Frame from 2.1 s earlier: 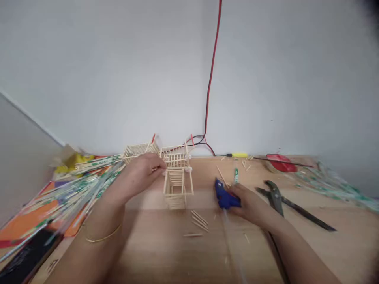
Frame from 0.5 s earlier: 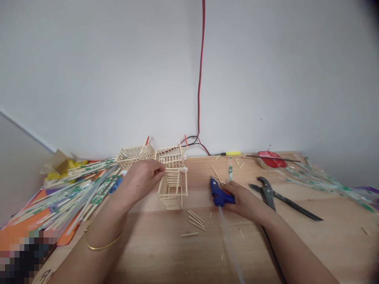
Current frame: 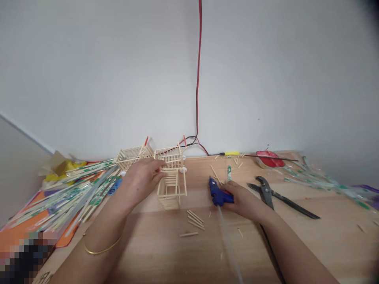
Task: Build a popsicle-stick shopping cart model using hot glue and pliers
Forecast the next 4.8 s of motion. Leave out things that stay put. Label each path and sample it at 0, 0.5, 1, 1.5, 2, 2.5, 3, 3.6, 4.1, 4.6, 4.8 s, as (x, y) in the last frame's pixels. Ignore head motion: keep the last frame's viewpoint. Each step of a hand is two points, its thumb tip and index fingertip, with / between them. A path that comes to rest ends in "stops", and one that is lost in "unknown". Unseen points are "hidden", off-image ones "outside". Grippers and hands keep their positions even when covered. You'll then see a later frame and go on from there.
blue hot glue gun: (217, 193) (217, 193) (249, 174) (239, 178) (218, 179) (209, 179) (208, 179) (212, 181) (204, 187) (202, 173) (215, 170)
short wooden stick: (189, 234) (189, 234) (183, 218) (176, 197) (167, 171) (167, 171) (166, 171) (159, 170) (157, 168) (154, 166) (153, 166)
left hand: (163, 171)/(166, 168) (141, 167)/(142, 162) (187, 235)/(195, 236) (191, 224)/(195, 232) (168, 176)/(169, 179) (166, 174)/(168, 178) (167, 175)/(169, 178) (161, 167)/(162, 172) (156, 165)/(160, 168) (152, 162)/(155, 165) (154, 166)/(156, 163)
right hand: (222, 203)/(219, 195) (223, 202)/(220, 195) (244, 185)/(237, 184) (236, 187)/(230, 189) (209, 197)/(209, 197) (197, 192)/(198, 194) (194, 190)/(199, 196) (198, 193)/(205, 196) (191, 203)/(203, 202) (191, 186)/(209, 183) (205, 180)/(218, 179)

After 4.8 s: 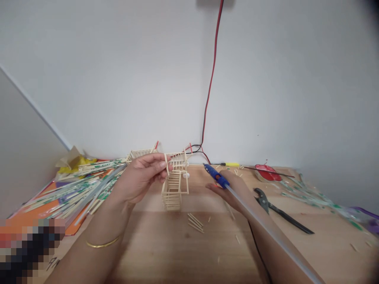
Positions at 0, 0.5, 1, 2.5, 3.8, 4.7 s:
blue hot glue gun: (217, 176) (215, 190) (215, 192) (214, 192) (215, 192) (222, 185)
unfinished wooden stick cart basket: (174, 190) (174, 190) (174, 190) (175, 188) (174, 183) (177, 173)
short wooden stick: (166, 165) (175, 172) (177, 172) (172, 178) (172, 175) hidden
left hand: (169, 163)/(169, 162) (176, 173)/(179, 174) (172, 176)/(178, 179) (168, 177)/(159, 187) (166, 174)/(160, 183) (192, 221)/(193, 225)
right hand: (207, 184)/(219, 185) (211, 198)/(218, 198) (212, 199)/(218, 199) (212, 199)/(219, 201) (212, 198)/(218, 200) (215, 192)/(215, 188)

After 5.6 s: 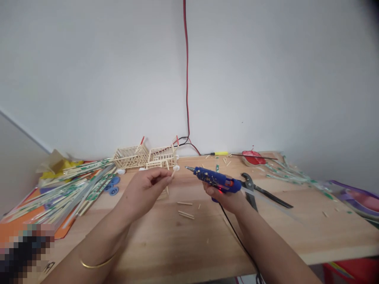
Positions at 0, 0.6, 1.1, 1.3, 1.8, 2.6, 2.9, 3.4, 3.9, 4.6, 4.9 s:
blue hot glue gun: (216, 179) (217, 184) (217, 183) (217, 184) (215, 184) (211, 193) (210, 193) (199, 190) (201, 182) stops
short wooden stick: (172, 175) (178, 177) (178, 177) (179, 177) (179, 177) (171, 172) (172, 173) (167, 171) (157, 166) stops
left hand: (172, 177)/(172, 183) (176, 183)/(178, 185) (176, 183)/(179, 184) (177, 183)/(180, 185) (177, 183)/(181, 185) (175, 174)/(171, 179) (176, 175)/(172, 179) (170, 171)/(169, 173) (152, 168)/(155, 169) (153, 169)/(152, 173) (153, 170)/(150, 177)
right hand: (205, 189)/(204, 189) (204, 194)/(200, 188) (204, 193)/(205, 192) (204, 194)/(209, 194) (202, 194)/(202, 189) (197, 204)/(208, 202) (197, 203)/(209, 203) (192, 200)/(205, 199) (195, 191)/(205, 191) (196, 191)/(200, 189) (196, 191)/(201, 190)

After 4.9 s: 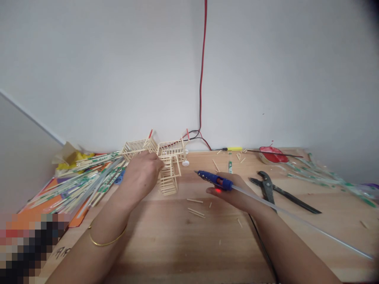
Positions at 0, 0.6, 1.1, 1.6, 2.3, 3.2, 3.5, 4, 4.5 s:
blue hot glue gun: (215, 180) (215, 181) (214, 181) (213, 181) (213, 182) (209, 193) stops
unfinished wooden stick cart basket: (168, 175) (168, 175) (168, 175) (168, 175) (168, 175) (168, 175) (166, 178) (161, 176) (161, 171)
short wooden stick: (166, 162) (165, 162) (166, 163) (165, 164) (166, 163) (164, 164) (162, 165) (156, 165) (151, 166)
left hand: (162, 165)/(158, 172) (160, 166)/(159, 170) (162, 165)/(160, 170) (160, 166)/(158, 169) (162, 165)/(162, 168) (160, 165)/(160, 170) (159, 165)/(160, 169) (143, 160)/(145, 166) (137, 152)/(134, 163)
right hand: (208, 189)/(213, 188) (209, 190)/(211, 187) (209, 190)/(217, 190) (209, 191)/(217, 192) (209, 190)/(217, 191) (188, 170)/(186, 174) (168, 166)/(168, 168) (169, 165)/(168, 168) (182, 159)/(182, 164)

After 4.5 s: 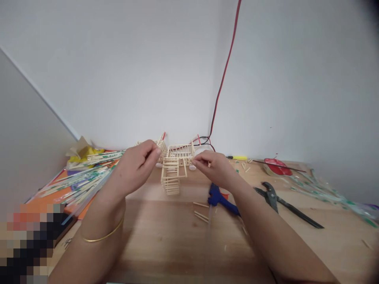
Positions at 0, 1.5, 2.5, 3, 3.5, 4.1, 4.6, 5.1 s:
short wooden stick: (201, 204) (201, 204) (201, 204) (201, 204) (201, 204) (201, 204) (206, 205) (209, 197)
left hand: (159, 151)/(154, 161) (215, 183)/(220, 188) (209, 178)/(217, 181) (208, 176)/(212, 173) (203, 171)/(213, 173) (210, 179)/(219, 178) (198, 211)/(201, 212) (197, 212)/(201, 208)
right hand: (195, 162)/(195, 167) (221, 183)/(220, 189) (224, 185)/(222, 187) (225, 186)/(228, 193) (236, 181)/(236, 195) (219, 191)/(221, 195) (239, 211)/(238, 219) (227, 207)/(227, 199)

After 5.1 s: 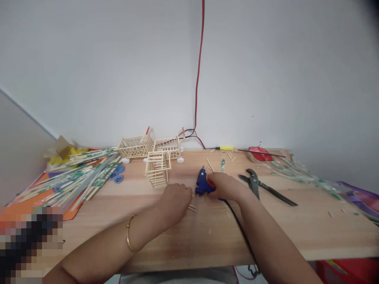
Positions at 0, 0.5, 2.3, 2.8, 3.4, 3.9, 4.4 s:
blue hot glue gun: (203, 183) (214, 160) (219, 165) (213, 178) (211, 177) (201, 176) (197, 178)
short wooden stick: (193, 187) (192, 175) (180, 164) (172, 161) (172, 160) (160, 157) (156, 160)
left hand: (182, 202)/(187, 199) (190, 181)/(192, 187) (181, 169)/(181, 172) (176, 161)/(174, 166) (176, 161)/(173, 166) (164, 157)/(162, 154) (153, 160)/(153, 164)
right hand: (212, 195)/(212, 188) (217, 174)/(208, 175) (210, 177)/(214, 181) (206, 196)/(212, 193) (202, 193)/(210, 191) (198, 190)/(200, 185) (199, 190)/(201, 187)

